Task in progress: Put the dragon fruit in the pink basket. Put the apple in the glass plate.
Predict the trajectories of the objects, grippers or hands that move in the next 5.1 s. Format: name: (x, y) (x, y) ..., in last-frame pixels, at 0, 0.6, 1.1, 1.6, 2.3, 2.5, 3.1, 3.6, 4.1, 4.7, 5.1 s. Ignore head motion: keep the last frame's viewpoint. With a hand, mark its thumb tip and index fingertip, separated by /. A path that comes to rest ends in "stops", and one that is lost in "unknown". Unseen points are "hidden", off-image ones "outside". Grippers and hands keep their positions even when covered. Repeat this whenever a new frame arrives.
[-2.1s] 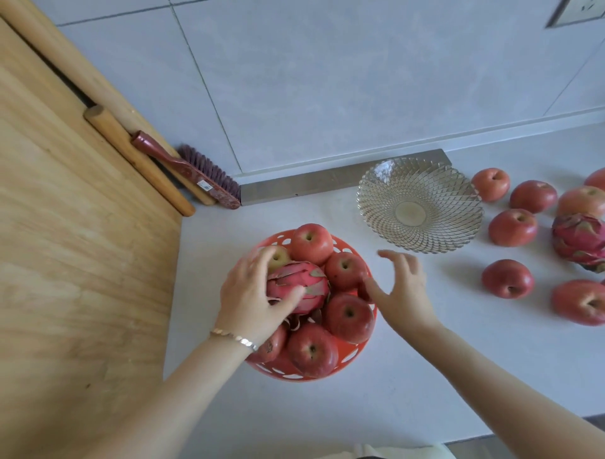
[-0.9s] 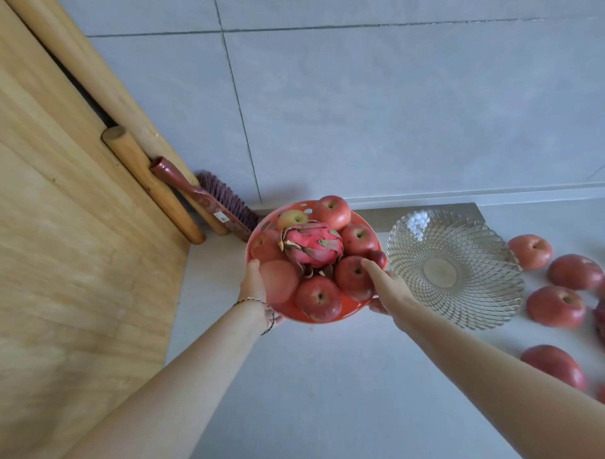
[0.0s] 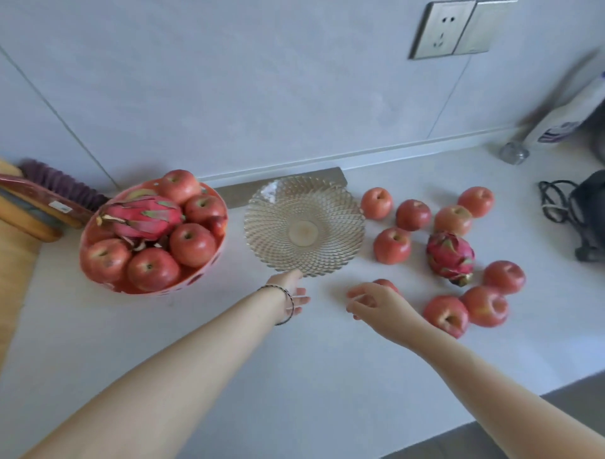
patterned glass plate: (304, 226) (311, 241) (322, 293) (325, 309) stops
dark red apple: (384, 288) (377, 300) (370, 288) (325, 297) (329, 300) (329, 300) stops
red apple: (391, 246) (391, 246) (391, 246) (391, 246) (391, 245) (387, 248) (342, 334) (337, 335) (340, 335) stops
bright red apple: (445, 316) (445, 316) (445, 316) (445, 316) (445, 316) (445, 316) (445, 316) (445, 316) (437, 317) (368, 247) (307, 255)
left hand: (304, 274)/(307, 281) (290, 292)/(301, 286) (287, 341)/(288, 339) (280, 352)/(263, 346) (340, 309)/(327, 278) (338, 309)/(321, 277) (338, 307)/(320, 280) (336, 306)/(326, 277) (335, 298)/(321, 266) (336, 302)/(323, 272) (335, 307)/(325, 274)
right hand: (348, 305)/(343, 298) (377, 319)/(371, 282) (360, 307)/(373, 273) (316, 314)/(327, 282) (389, 255)/(389, 223) (384, 266)/(379, 233) (335, 360)/(345, 312) (321, 358)/(344, 313) (432, 338)/(417, 287) (354, 258)/(364, 226) (289, 264)/(304, 240)

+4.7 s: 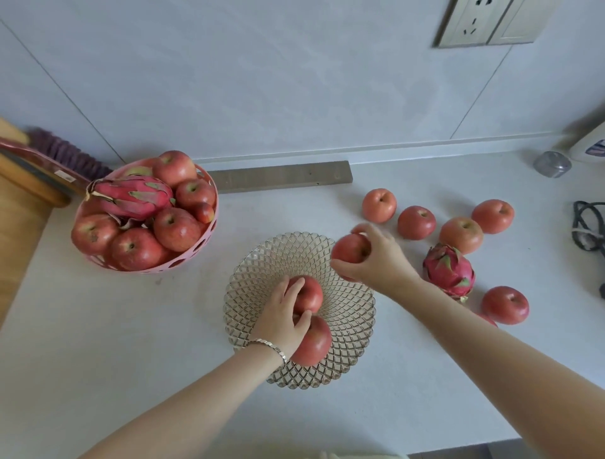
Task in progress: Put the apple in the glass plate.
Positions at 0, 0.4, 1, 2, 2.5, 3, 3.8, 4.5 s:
bright red apple: (351, 254) (290, 250) (288, 257) (287, 260) (297, 258) (284, 275) (293, 268) (290, 260)
left hand: (310, 305)/(303, 272) (307, 309)/(303, 275) (307, 311)/(303, 278) (284, 279)/(278, 271) (289, 280)/(306, 238) (264, 293)/(301, 255) (267, 275)/(310, 247) (296, 232)/(304, 215)
right hand: (330, 265)/(348, 232) (269, 259)/(291, 236) (282, 269)/(286, 238) (345, 271)/(345, 261) (277, 321)/(305, 279) (282, 327)/(298, 281) (280, 327)/(298, 280) (372, 215)/(386, 187)

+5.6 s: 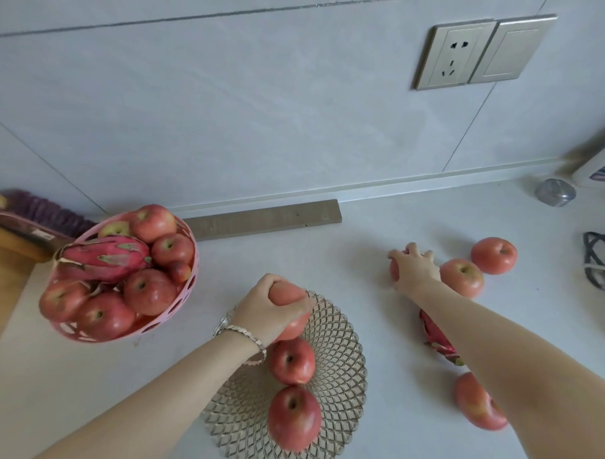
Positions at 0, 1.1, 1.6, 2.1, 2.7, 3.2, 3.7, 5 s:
dark red apple: (292, 361) (292, 361) (292, 361) (292, 361) (292, 361) (292, 361) (292, 361) (278, 365)
red apple: (294, 417) (294, 417) (294, 417) (294, 417) (290, 421) (261, 415) (248, 424) (243, 417)
small orange-red apple: (287, 298) (250, 367) (248, 360) (234, 365) stops
dark red apple: (401, 268) (298, 321) (304, 320) (311, 348) stops
large red apple: (479, 401) (479, 401) (479, 401) (479, 401) (411, 407) (305, 413) (301, 417) (292, 422)
left hand: (316, 298)/(296, 283) (265, 381)/(240, 327) (266, 374)/(245, 324) (285, 366)/(290, 342) (308, 440)/(289, 381) (271, 436)/(270, 382) (247, 419)/(242, 372) (266, 411)/(251, 337)
right hand: (397, 278)/(390, 254) (315, 336)/(295, 280) (301, 324)/(312, 286) (406, 356)/(405, 325) (384, 427)/(407, 368) (290, 442)/(312, 380) (283, 411)/(315, 362) (271, 362)/(288, 380)

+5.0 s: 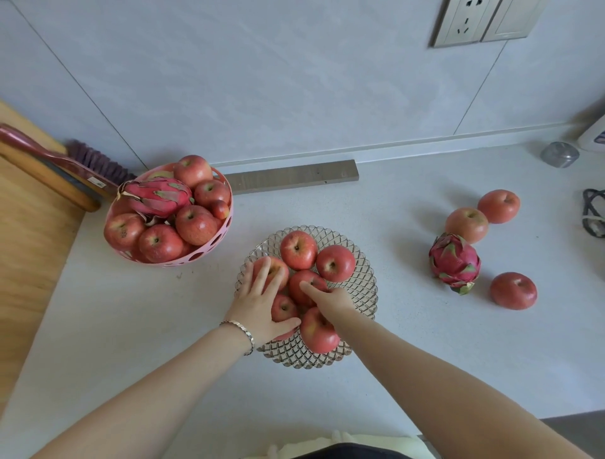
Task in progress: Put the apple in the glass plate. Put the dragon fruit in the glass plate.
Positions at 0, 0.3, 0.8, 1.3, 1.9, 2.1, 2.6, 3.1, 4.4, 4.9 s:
round dragon fruit: (455, 262) (455, 262) (455, 262) (455, 262) (455, 262) (455, 262) (455, 262) (449, 257) (340, 286) (335, 281)
small orange-red apple: (270, 274) (270, 274) (270, 274) (270, 274) (270, 274) (270, 274) (270, 274) (276, 272) (282, 282) (282, 282)
large red apple: (320, 331) (320, 331) (320, 331) (319, 331) (318, 331) (318, 331) (319, 331) (343, 334) stops
dark red apple: (513, 291) (513, 291) (513, 291) (506, 286) (341, 299) (341, 299) (341, 300) (369, 296) stops
left hand: (297, 321)/(282, 264) (297, 323)/(285, 266) (325, 314)/(325, 283) (328, 323)/(327, 300) (324, 351)/(327, 298) (323, 351)/(326, 300) (323, 350)/(323, 307) (295, 283)/(274, 249) (353, 308)/(342, 252) (459, 224)/(448, 214)
right hand: (301, 284)/(314, 301) (293, 295)/(318, 285) (401, 270)/(395, 264) (491, 291)/(507, 272) (338, 315)/(337, 275) (350, 312)/(343, 278) (347, 318)/(339, 281) (435, 267)/(453, 243) (377, 301)/(391, 251) (512, 221)/(503, 199)

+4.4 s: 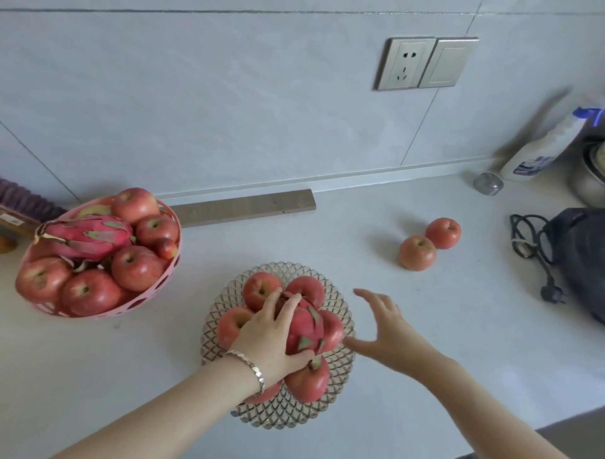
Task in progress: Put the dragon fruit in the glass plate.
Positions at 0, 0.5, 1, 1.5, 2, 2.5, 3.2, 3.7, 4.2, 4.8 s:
yellowish-red apple: (417, 253) (417, 253) (419, 253) (400, 246) (245, 296) (195, 341) (252, 347) (245, 336) (251, 335) (246, 336)
light red apple: (443, 233) (443, 233) (438, 232) (436, 239) (346, 290) (261, 277) (251, 296) (253, 294) (252, 294) (257, 293)
left hand: (315, 352)/(301, 290) (411, 255)/(400, 245) (431, 264)/(418, 234) (418, 266)/(398, 216) (276, 320)/(232, 261) (214, 369)/(190, 311) (267, 370)/(248, 309) (270, 351)/(227, 309) (278, 345)/(234, 306) (266, 349)/(252, 289)
right hand: (339, 341)/(350, 286) (456, 248)/(447, 227) (434, 242)/(430, 219) (433, 250)/(424, 220) (355, 273)/(305, 282) (252, 263)/(243, 270) (244, 300)/(251, 285) (249, 291)/(249, 267) (251, 287)/(258, 263) (280, 361)/(302, 297)

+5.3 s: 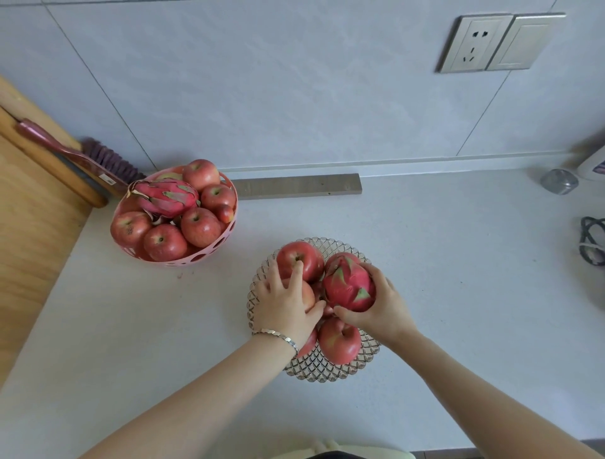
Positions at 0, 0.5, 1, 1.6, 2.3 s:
patterned glass plate: (318, 309) (318, 309) (318, 309) (316, 302) (301, 226)
left hand: (323, 300)/(298, 256) (321, 330)/(300, 267) (324, 317)/(291, 257) (269, 283)/(259, 302) (264, 205)/(247, 221)
right hand: (332, 312)/(354, 264) (338, 314)/(344, 257) (339, 286)/(355, 249) (374, 282)/(363, 303) (344, 208)/(344, 229)

